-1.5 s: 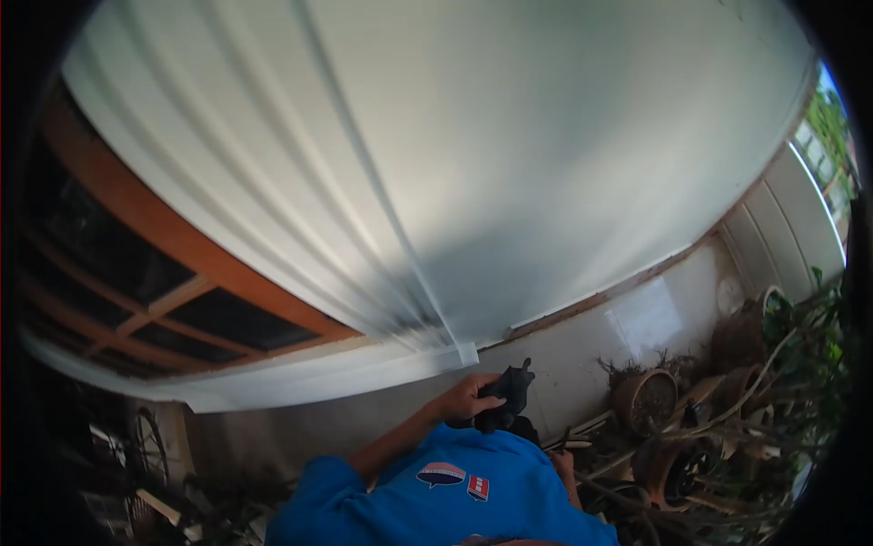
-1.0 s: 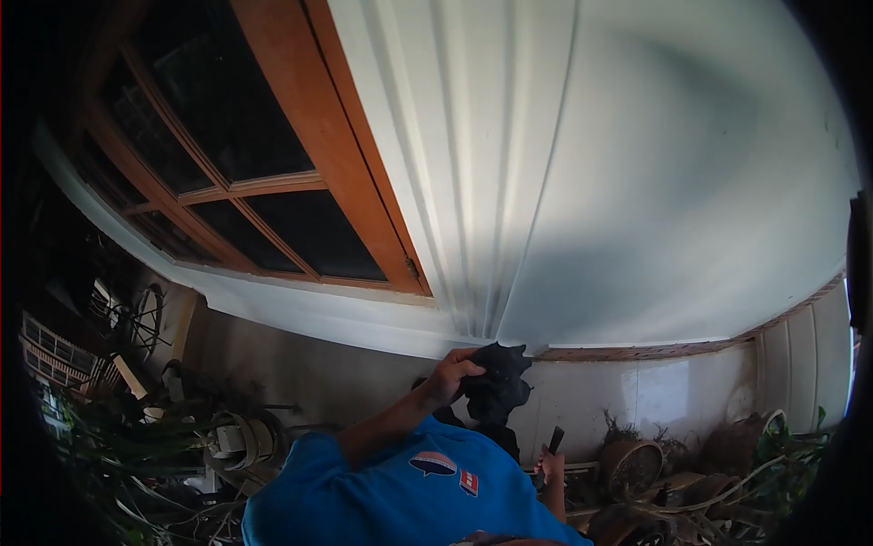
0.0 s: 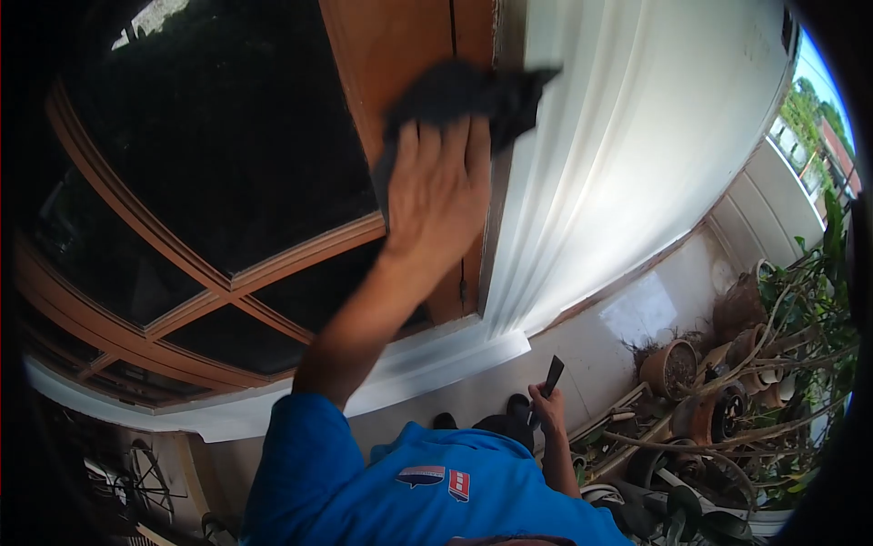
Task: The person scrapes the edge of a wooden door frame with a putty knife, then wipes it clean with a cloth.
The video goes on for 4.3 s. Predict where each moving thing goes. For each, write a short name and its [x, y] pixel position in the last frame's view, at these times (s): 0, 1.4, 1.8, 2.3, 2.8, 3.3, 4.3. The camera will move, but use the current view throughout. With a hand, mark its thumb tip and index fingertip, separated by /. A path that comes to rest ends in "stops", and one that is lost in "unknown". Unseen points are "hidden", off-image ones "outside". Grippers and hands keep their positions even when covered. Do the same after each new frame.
dark gray cloth: [467, 101] hidden [465, 167] [492, 19] [489, 107] outside outside
putty knife with black and blue handle: [550, 385] [551, 371] [540, 386] [544, 386] [533, 372] [548, 359] [557, 351]
right hand: [530, 387]/[532, 394] [534, 372]/[536, 378] [523, 391]/[527, 395] [529, 389]/[531, 395] [517, 377]/[520, 381] [532, 364]/[535, 368] [542, 358]/[546, 361]

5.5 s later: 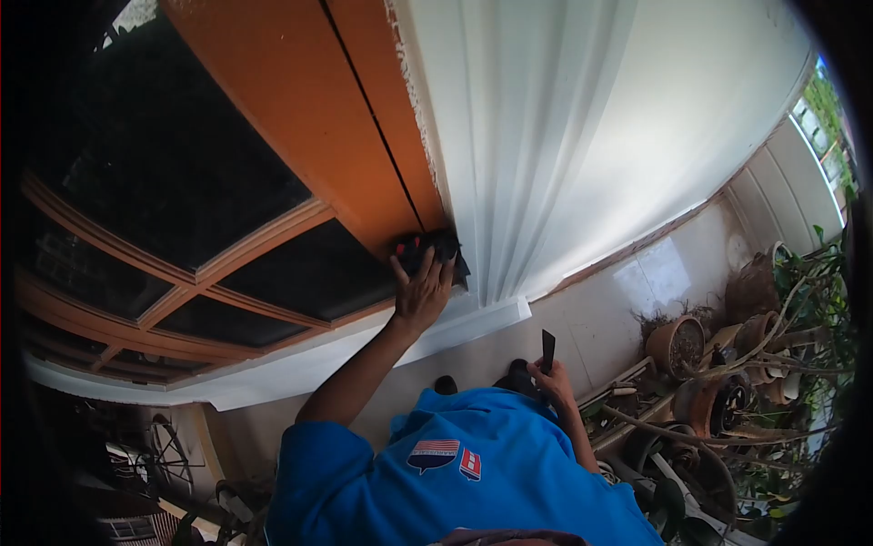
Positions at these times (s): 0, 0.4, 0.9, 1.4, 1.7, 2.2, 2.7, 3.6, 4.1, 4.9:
dark gray cloth: [434, 250] [419, 218] [425, 241] [404, 244] [348, 153] [438, 293] [454, 290] [462, 295] [467, 272] [459, 234]
putty knife with black and blue handle: [547, 363] [533, 364] [525, 382] [504, 383] [514, 365] [505, 394] [502, 391] [504, 392] [503, 395] [494, 385]
left hand: [444, 274]/[448, 252] [437, 249]/[444, 215] [431, 273]/[443, 243] [405, 273]/[409, 249] [354, 192]/[365, 137] [428, 316]/[436, 295] [452, 319]/[459, 293] [458, 305]/[462, 284] [450, 273]/[453, 244] [441, 250]/[432, 208]
right hand: [530, 366]/[535, 370] [516, 368]/[522, 373] [505, 384]/[511, 388] [485, 384]/[490, 388] [495, 366]/[500, 372] [487, 394]/[491, 400] [484, 390]/[487, 395] [485, 393]/[489, 399] [484, 395]/[487, 401] [475, 386]/[479, 391]

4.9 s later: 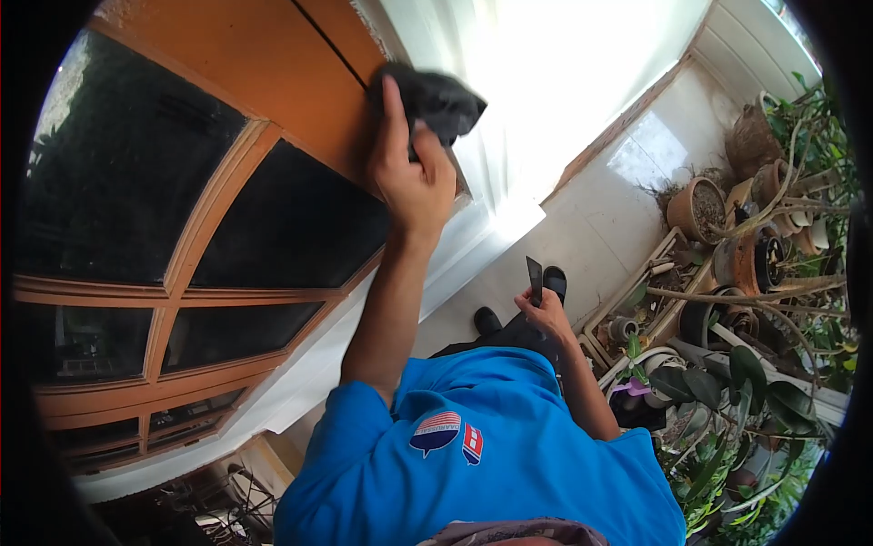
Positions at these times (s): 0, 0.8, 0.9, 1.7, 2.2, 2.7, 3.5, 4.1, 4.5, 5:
dark gray cloth: [434, 104] [408, 217] [427, 256] [404, 195] [329, 96] [420, 174] [403, 198] [405, 193] hidden hidden
putty knife with black and blue handle: [536, 291] [525, 243] [514, 238] [393, 142] [460, 190] [488, 196] [402, 126] [398, 122] [398, 148] [469, 95]
left hand: [419, 130]/[391, 86] [394, 194]/[403, 167] [422, 236]/[432, 220] [397, 143]/[402, 139] [343, 113]/[320, 76] [427, 184]/[429, 160] [404, 133]/[406, 130] [397, 132]/[400, 123] [369, 183]/[370, 152] [430, 173]/[431, 139]
right hand: [517, 299]/[523, 304] [514, 275]/[533, 225] [505, 271]/[520, 216] [423, 191]/[415, 128] [433, 217]/[470, 158] [478, 223]/[503, 160] [421, 166]/[409, 105] [420, 163]/[407, 104] [434, 211]/[451, 127] [499, 173]/[513, 99]

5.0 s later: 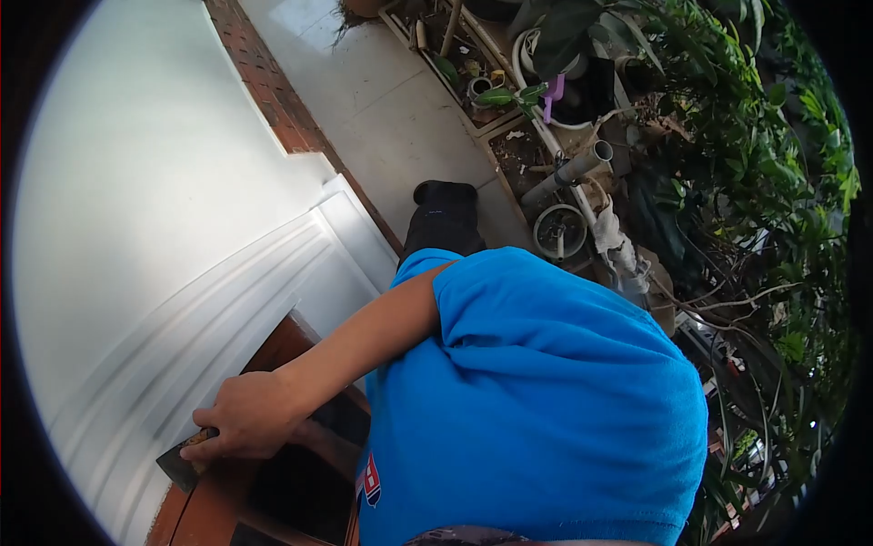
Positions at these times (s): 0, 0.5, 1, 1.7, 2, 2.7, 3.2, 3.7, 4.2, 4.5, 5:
dark gray cloth: hidden hidden [277, 464] [264, 455] [264, 455] [259, 466] [256, 478] [279, 507] [290, 502] [297, 499] [308, 494]
putty knife with black and blue handle: [199, 445] [213, 448] [222, 452] [216, 452] [216, 450] [211, 464] [206, 474] [234, 484] [240, 485] [238, 479] [234, 479]
left hand: [252, 441]/[234, 418] [260, 446]/[243, 419] [235, 458]/[234, 447] [221, 456]/[225, 447] [220, 455]/[223, 446] [217, 468]/[216, 458] [214, 477]/[214, 469] [255, 507]/[239, 500] [298, 507]/[273, 492] [308, 505]/[269, 509] [334, 508]/[288, 504]
right hand: [234, 456]/[193, 455] [246, 449]/[194, 448] [244, 446]/[205, 457] [235, 444]/[203, 455] [235, 441]/[202, 454] [232, 453]/[197, 467] [229, 464]/[192, 476] [243, 490]/[207, 462] [234, 490]/[246, 485] [229, 483]/[242, 481] [222, 484]/[235, 484]

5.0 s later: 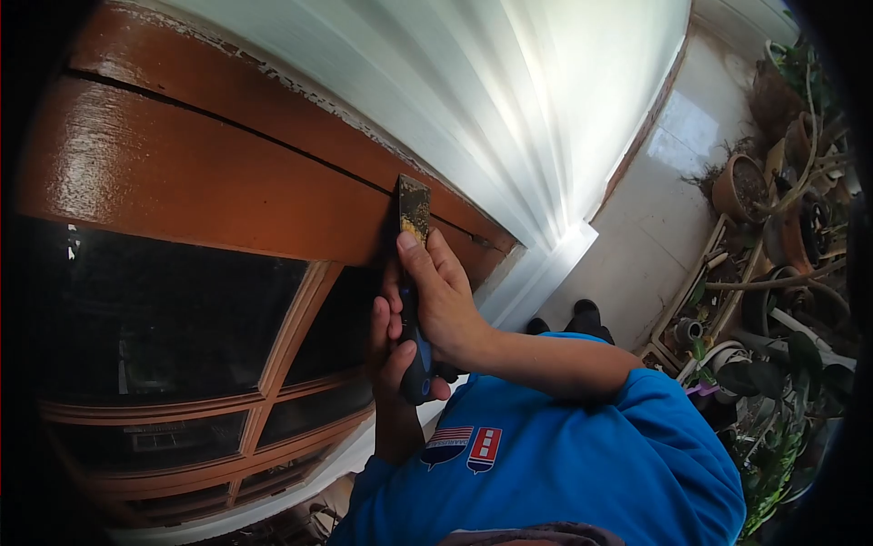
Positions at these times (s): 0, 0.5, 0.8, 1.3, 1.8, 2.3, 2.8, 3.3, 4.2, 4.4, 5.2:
dark gray cloth: [443, 371] [437, 379] [430, 372] [431, 361] [426, 372] [426, 370] [423, 367] [416, 383] [408, 386] [401, 374] [389, 398]
putty knife with black and blue handle: [413, 253] [405, 266] [401, 263] [405, 244] [400, 252] [399, 249] [390, 238] [377, 249] [360, 245] [352, 232] [330, 240]
left hand: [435, 408]/[397, 341] [430, 400]/[385, 356] [422, 384]/[381, 351] [425, 403]/[393, 333] [430, 408]/[389, 345] [427, 402]/[389, 343] [425, 408]/[381, 344] [416, 418]/[369, 354] [408, 433]/[352, 359] [404, 423]/[343, 354] [386, 449]/[314, 355]
right hand: [406, 235]/[398, 253] [397, 254]/[388, 263] [393, 248]/[384, 254] [401, 219]/[391, 237] [399, 221]/[387, 245] [400, 217]/[388, 245] [389, 209]/[375, 234] [375, 209]/[363, 236] [360, 204]/[345, 231] [351, 194]/[337, 221] [336, 181]/[320, 230]

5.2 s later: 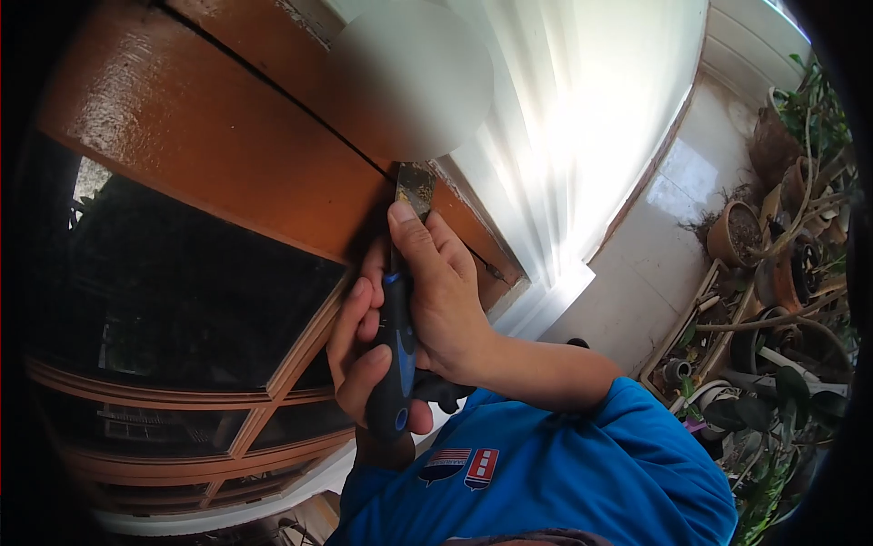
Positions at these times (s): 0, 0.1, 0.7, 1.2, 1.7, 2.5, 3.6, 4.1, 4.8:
dark gray cloth: [439, 390] [433, 386] [436, 382] [448, 390] [431, 383] [436, 386] [422, 406] [410, 391] [401, 414]
putty knife with black and blue handle: [401, 243] [397, 240] [399, 243] [408, 252] [388, 236] [387, 234] [359, 237] [348, 224] [329, 222]
left hand: [428, 441]/[372, 346] [429, 440]/[369, 342] [427, 435]/[379, 346] [444, 430]/[391, 349] [424, 437]/[361, 342] [423, 432]/[360, 342] [413, 452]/[329, 348] [402, 453]/[316, 338] [374, 470]/[289, 341]
right hand: [409, 192]/[383, 234] [405, 194]/[382, 235] [408, 193]/[386, 244] [415, 199]/[390, 245] [397, 181]/[369, 235] [391, 177]/[369, 228] [372, 162]/[345, 225] [362, 146]/[335, 218] [342, 136]/[319, 194]

